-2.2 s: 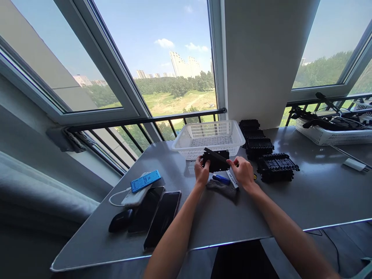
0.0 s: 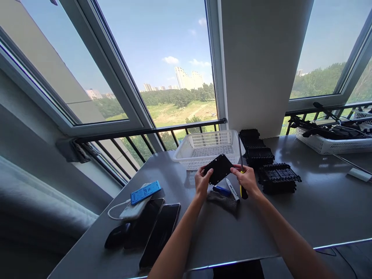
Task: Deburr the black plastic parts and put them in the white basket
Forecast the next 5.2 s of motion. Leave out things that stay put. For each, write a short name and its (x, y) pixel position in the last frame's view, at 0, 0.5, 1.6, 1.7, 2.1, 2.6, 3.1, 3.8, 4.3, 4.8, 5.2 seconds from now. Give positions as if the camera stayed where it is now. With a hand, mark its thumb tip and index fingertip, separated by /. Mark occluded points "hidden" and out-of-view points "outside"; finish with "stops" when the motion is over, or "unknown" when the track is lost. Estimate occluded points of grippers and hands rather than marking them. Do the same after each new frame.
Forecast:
black plastic plate part: (219, 169) (223, 179) (217, 174) (216, 173) (215, 173) (216, 173) (214, 173) (211, 172) (220, 174) (215, 171) (217, 172)
flat file with black and yellow handle: (242, 165) (245, 165) (226, 180) (228, 179) (227, 178) (223, 183) (227, 180) (231, 178) (238, 168) (233, 170) (230, 177)
left hand: (213, 169)/(209, 166) (222, 175)/(222, 174) (217, 173)/(209, 168) (215, 172)/(208, 168) (214, 172)/(207, 167) (215, 172)/(207, 167) (214, 172)/(206, 167) (209, 170)/(201, 165) (217, 173)/(213, 167) (212, 170)/(206, 166) (214, 172)/(210, 165)
right hand: (230, 168)/(231, 167) (233, 166)/(233, 166) (222, 175)/(226, 188) (223, 173)/(227, 187) (224, 173)/(228, 187) (219, 177)/(224, 191) (223, 175)/(227, 189) (222, 177)/(226, 183) (232, 167)/(234, 174) (230, 169)/(231, 176) (226, 175)/(234, 178)

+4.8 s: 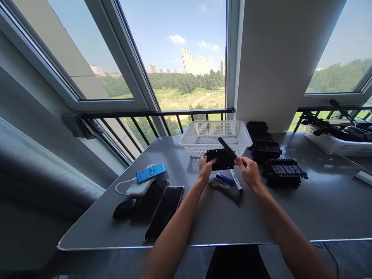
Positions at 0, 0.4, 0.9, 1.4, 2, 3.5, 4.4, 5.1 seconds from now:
black plastic plate part: (220, 160) (222, 160) (221, 160) (219, 159) (218, 158) (224, 162) (221, 157) (227, 166)
flat file with black and yellow handle: (239, 160) (235, 167) (235, 166) (236, 164) (242, 160) stops
left hand: (217, 158)/(211, 154) (220, 160)/(216, 153) (217, 159)/(213, 153) (215, 157)/(211, 152) (215, 157)/(210, 152) (222, 160)/(217, 154) (211, 155)/(211, 154) (226, 162)/(221, 156)
right hand: (237, 158)/(236, 166) (231, 164)/(238, 168) (233, 163)/(240, 168) (235, 160)/(241, 167) (239, 158)/(245, 165) (236, 159)/(238, 158) (235, 159)/(235, 160) (240, 156)/(236, 160)

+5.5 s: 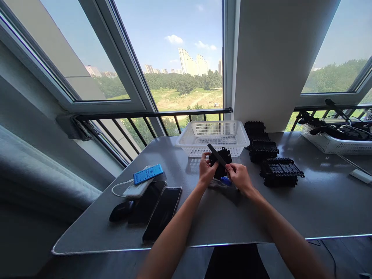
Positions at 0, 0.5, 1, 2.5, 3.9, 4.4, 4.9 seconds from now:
black plastic plate part: (220, 163) (219, 162) (218, 161) (222, 157) (218, 156) stops
flat file with black and yellow handle: (228, 169) (230, 168) (230, 167) (242, 161) (239, 161) (238, 162) (233, 167)
left hand: (220, 161)/(212, 155) (218, 160)/(210, 155) (217, 160)/(210, 155) (215, 156)/(216, 157) (212, 155)/(211, 153) (207, 155)/(206, 150) (205, 152)/(207, 151)
right hand: (226, 164)/(226, 173) (228, 163)/(228, 173) (228, 163)/(229, 173) (233, 161)/(235, 154) (236, 157)/(234, 163) (234, 160)/(236, 169) (228, 165)/(233, 173)

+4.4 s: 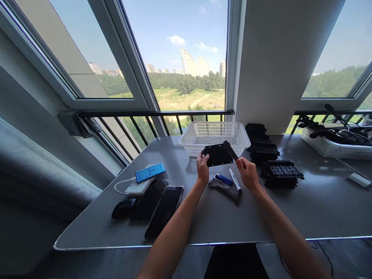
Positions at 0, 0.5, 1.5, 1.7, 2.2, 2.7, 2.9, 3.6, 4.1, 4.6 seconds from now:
black plastic plate part: (218, 154) (221, 154) (221, 154) (219, 153) (218, 154) (220, 154) (216, 152) (212, 153) stops
flat file with black and yellow handle: (239, 163) (234, 168) (236, 168) (235, 168) (235, 168) (236, 168) (236, 167) stops
left hand: (209, 155)/(208, 150) (207, 152)/(209, 151) (215, 154)/(212, 150) (216, 155)/(213, 150) (216, 155)/(214, 150) (215, 155)/(213, 150) (213, 154)/(210, 148) (206, 152)/(204, 148) stops
right hand: (236, 160)/(237, 170) (229, 165)/(235, 173) (229, 165)/(234, 173) (229, 165)/(235, 172) (229, 165)/(235, 172) (229, 165)/(234, 173) (231, 163)/(235, 171) (233, 162)/(236, 172) stops

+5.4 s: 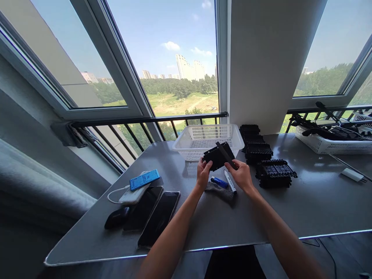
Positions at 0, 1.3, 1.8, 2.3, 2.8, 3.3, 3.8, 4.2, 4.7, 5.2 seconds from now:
black plastic plate part: (219, 157) (211, 164) (206, 163) (209, 164) stops
flat file with black and yellow handle: (232, 164) (230, 169) (231, 164) (230, 169) stops
left hand: (212, 160)/(209, 155) (216, 164)/(199, 154) (209, 163)/(195, 161) (211, 166)/(197, 160) (211, 166)/(200, 157) (210, 166)/(198, 153) stops
right hand: (226, 163)/(227, 167) (223, 169)/(222, 173) (227, 162)/(225, 163) (224, 167)/(225, 170) (223, 169)/(224, 171) stops

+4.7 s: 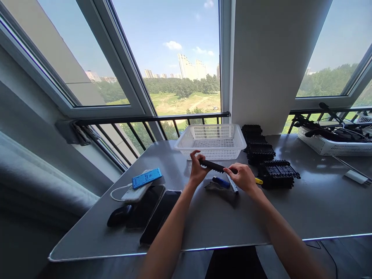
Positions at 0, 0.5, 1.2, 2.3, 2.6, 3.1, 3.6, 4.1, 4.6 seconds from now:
black plastic plate part: (212, 166) (212, 166) (211, 165) (218, 168) (219, 170) (219, 168) (221, 159) (220, 161) (212, 160)
flat file with black and yellow handle: (231, 170) (230, 171) (231, 170) (232, 167) (232, 167) (235, 164) (243, 167) (243, 167) (242, 164)
left hand: (212, 166)/(200, 153) (212, 166)/(200, 153) (211, 166)/(199, 152) (220, 168)/(208, 155) (223, 172)/(217, 160) (215, 169)/(210, 162) (222, 169)/(213, 154) (214, 159)/(211, 151) (211, 160)/(203, 154)
right hand: (225, 169)/(227, 172) (224, 169)/(226, 172) (225, 169)/(227, 171) (224, 168)/(226, 169) (222, 170)/(226, 168) (229, 164)/(231, 165) (233, 161)/(235, 159) (231, 162)/(233, 159) (243, 154)/(237, 159)

